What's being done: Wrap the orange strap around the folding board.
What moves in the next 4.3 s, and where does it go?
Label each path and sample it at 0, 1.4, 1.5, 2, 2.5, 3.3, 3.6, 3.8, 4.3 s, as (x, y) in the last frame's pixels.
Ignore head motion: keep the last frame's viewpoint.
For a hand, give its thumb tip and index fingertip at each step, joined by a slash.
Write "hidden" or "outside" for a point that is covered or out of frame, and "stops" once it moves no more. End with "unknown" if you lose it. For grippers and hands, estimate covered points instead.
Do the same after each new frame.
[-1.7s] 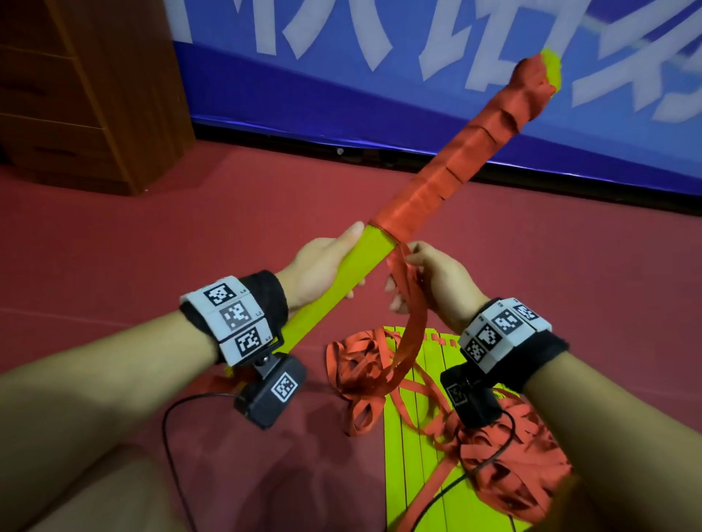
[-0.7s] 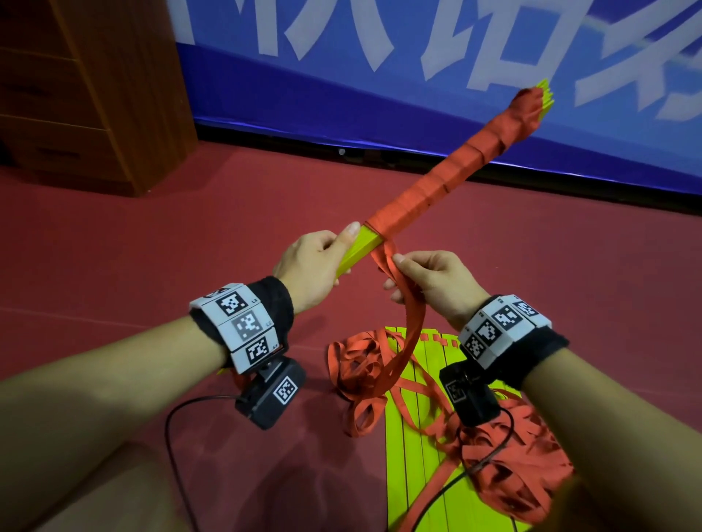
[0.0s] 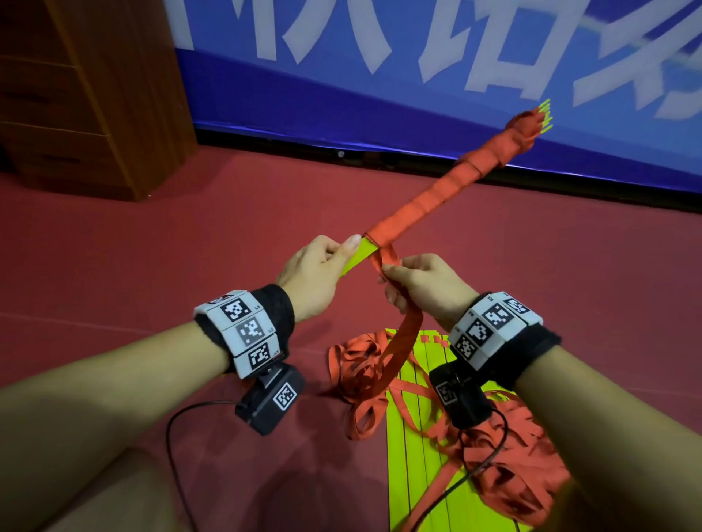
folded yellow-green slat board: (381, 236) (382, 241) (385, 238) (376, 230) (390, 250) (385, 246) (382, 240) (381, 237) (380, 245)
long orange strap: (403, 285) (405, 285) (401, 284) (396, 280) (410, 293) (417, 288) (415, 284) (412, 288) (402, 291)
left hand: (353, 233)/(342, 262) (365, 261)/(361, 256) (363, 259)/(358, 250) (358, 249)/(343, 245) (374, 273)/(369, 264) (365, 254)/(370, 289) (374, 240)/(352, 281) (366, 242)/(335, 278) (364, 253)/(350, 266)
right hand: (384, 266)/(385, 286) (395, 245)/(378, 276) (393, 244)/(379, 277) (383, 234)/(371, 278) (392, 237)/(379, 281) (408, 235)/(407, 272) (407, 246)/(392, 275) (401, 259)/(390, 282) (380, 255)/(377, 283)

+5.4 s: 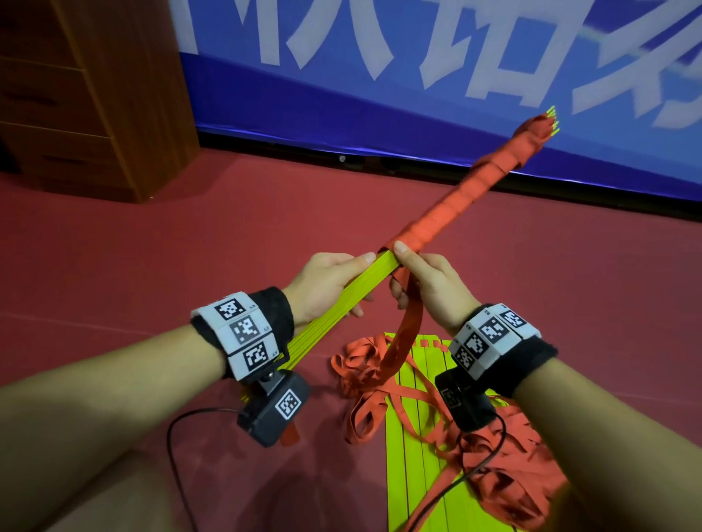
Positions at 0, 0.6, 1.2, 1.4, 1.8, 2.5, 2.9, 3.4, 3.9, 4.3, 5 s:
folded yellow-green slat board: (395, 253) (381, 242) (384, 249) (384, 249) (396, 252) (388, 254) (385, 245) (380, 240) (385, 252) (386, 248) (389, 247)
left hand: (370, 255)/(374, 278) (367, 249)/(348, 264) (367, 273)/(355, 259) (368, 272)/(354, 257) (372, 276)/(359, 258) (369, 258)/(367, 292) (366, 251)/(358, 263) (367, 251)/(348, 255) (365, 248)/(353, 273) (363, 243)/(370, 295) (369, 239)/(352, 279)

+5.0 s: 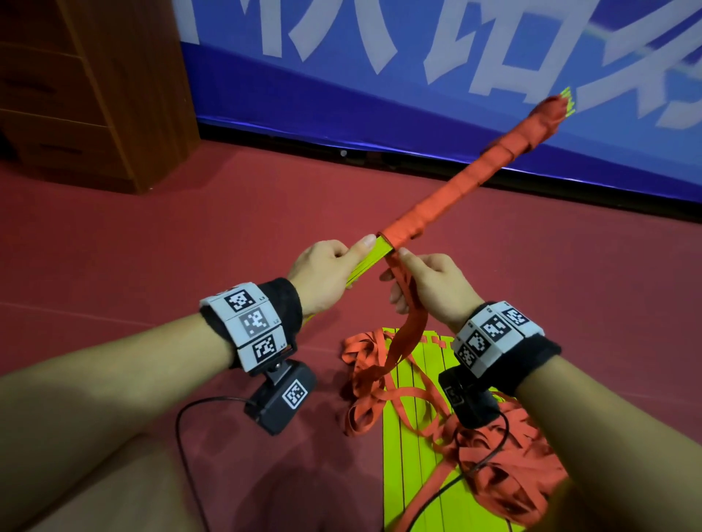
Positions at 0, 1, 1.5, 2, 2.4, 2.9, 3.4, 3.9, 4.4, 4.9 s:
folded yellow-green slat board: (391, 240) (389, 243) (380, 231) (382, 243) (394, 244) (388, 253) (383, 238) (369, 228) (381, 244) (397, 249)
left hand: (371, 232)/(352, 272) (369, 254)/(367, 284) (361, 242)/(346, 265) (363, 257)/(344, 265) (381, 264)/(362, 261) (363, 258)/(364, 278) (372, 239)/(347, 283) (350, 235)/(338, 252) (365, 256)/(350, 258) (363, 257)/(369, 251)
right hand: (401, 247)/(384, 281) (398, 236)/(390, 283) (397, 238)/(385, 285) (382, 233)/(372, 278) (396, 230)/(386, 272) (396, 239)/(392, 282) (398, 237)/(384, 281) (395, 262)/(383, 282) (375, 236)/(370, 277) (388, 239)/(387, 268)

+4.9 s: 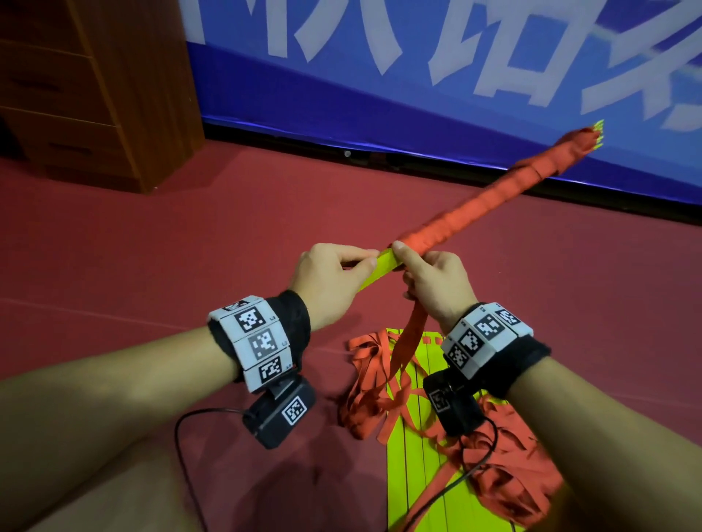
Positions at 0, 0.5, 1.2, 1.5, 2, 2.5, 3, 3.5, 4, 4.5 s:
folded yellow-green slat board: (405, 250) (397, 257) (376, 241) (379, 247) (398, 248) (401, 251) (400, 249) (379, 235) (402, 245) (396, 248)
long orange strap: (418, 296) (416, 296) (403, 287) (399, 293) (412, 298) (414, 296) (417, 292) (407, 282) (401, 290) (408, 297)
left hand: (371, 257)/(378, 251) (377, 261)/(370, 285) (357, 247)/(352, 250) (363, 254)/(356, 255) (384, 261)/(381, 250) (364, 254)/(370, 250) (376, 267)/(376, 278) (357, 252)/(350, 247) (367, 262)/(364, 250) (365, 255)/(369, 234)
right hand: (396, 240)/(394, 269) (401, 256)/(405, 275) (394, 259)/(378, 283) (382, 254)/(373, 282) (385, 237)/(389, 276) (396, 253)/(398, 276) (398, 256)/(393, 279) (396, 249)/(385, 280) (389, 232)/(379, 274) (392, 240)/(398, 268)

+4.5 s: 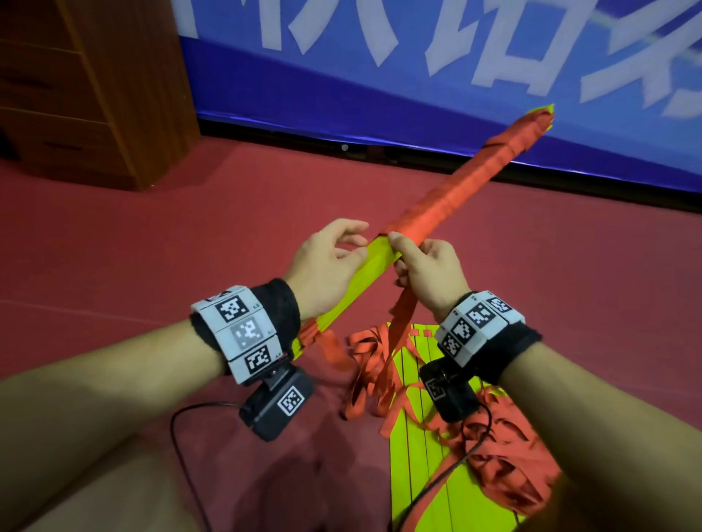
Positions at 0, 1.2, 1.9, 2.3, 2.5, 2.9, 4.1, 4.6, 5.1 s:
folded yellow-green slat board: (395, 241) (365, 259) (388, 236) (382, 230) (373, 244) (355, 261) (351, 249) stops
long orange strap: (408, 291) (382, 291) (421, 290) (420, 286) (420, 288) (425, 287) (413, 276) (420, 277) (421, 277)
left hand: (363, 249)/(368, 228) (349, 262)/(339, 254) (373, 248)/(369, 205) (370, 245)/(372, 205) (361, 248)/(370, 219) (350, 237)/(361, 231) (355, 258)/(358, 217) (353, 257)/(358, 217) (356, 249)/(359, 218)
right hand: (391, 234)/(397, 261) (377, 277)/(374, 234) (380, 244)/(388, 244) (391, 220)/(389, 234) (391, 221)/(388, 243) (392, 226)/(403, 270) (404, 237)/(390, 246) (418, 240)/(413, 253) (399, 225)/(408, 241)

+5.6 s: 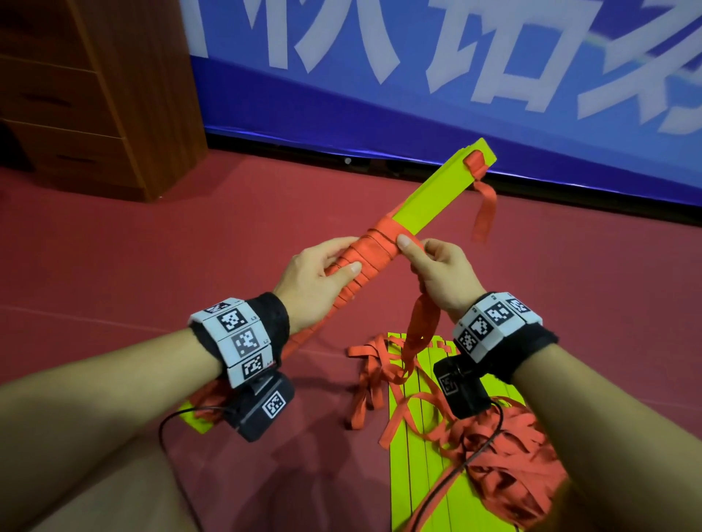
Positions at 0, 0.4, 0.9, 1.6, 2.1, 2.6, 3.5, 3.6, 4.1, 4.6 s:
folded yellow-green slat board: (348, 276) (348, 283) (354, 269) (347, 260) (343, 271) (336, 285) (354, 274) (353, 272) (348, 269) (351, 285)
long orange strap: (426, 289) (427, 297) (417, 295) (415, 288) (415, 290) (418, 294) (425, 293) (425, 291) (426, 295) (439, 303)
left hand: (356, 265)/(363, 241) (377, 279)/(368, 254) (361, 286)/(361, 250) (357, 266)/(355, 248) (353, 268)/(354, 259) (351, 271)/(351, 271) (372, 290)/(363, 256) (366, 284)/(361, 256) (356, 266)/(355, 247) (363, 273)/(365, 269)
right hand: (399, 237)/(414, 264) (401, 243)/(400, 261) (403, 232)/(408, 264) (402, 247)/(397, 265) (403, 247)/(397, 268) (401, 249)/(404, 271) (409, 234)/(403, 266) (411, 238)/(410, 270) (410, 246)/(410, 267) (413, 247)/(417, 283)

